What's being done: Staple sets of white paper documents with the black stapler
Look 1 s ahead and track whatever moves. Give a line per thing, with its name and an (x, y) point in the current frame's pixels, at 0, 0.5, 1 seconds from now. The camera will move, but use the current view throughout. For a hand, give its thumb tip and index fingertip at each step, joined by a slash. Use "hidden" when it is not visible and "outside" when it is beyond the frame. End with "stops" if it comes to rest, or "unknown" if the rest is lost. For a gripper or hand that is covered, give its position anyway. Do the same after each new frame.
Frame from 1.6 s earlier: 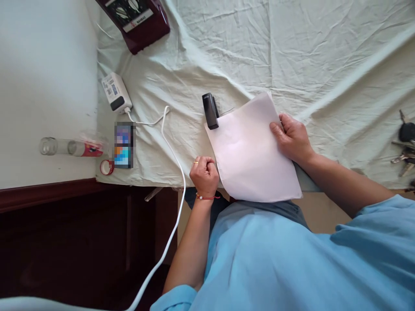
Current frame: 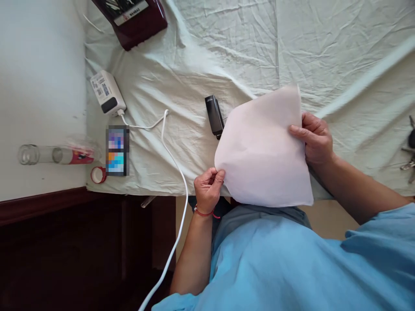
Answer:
set of white paper sheets: (265, 150) (254, 150) (262, 155)
left hand: (224, 171)/(224, 179) (218, 168)/(218, 181) (229, 162)/(223, 175)
right hand: (287, 127)/(288, 126) (280, 127)/(281, 129) (278, 127)/(286, 128)

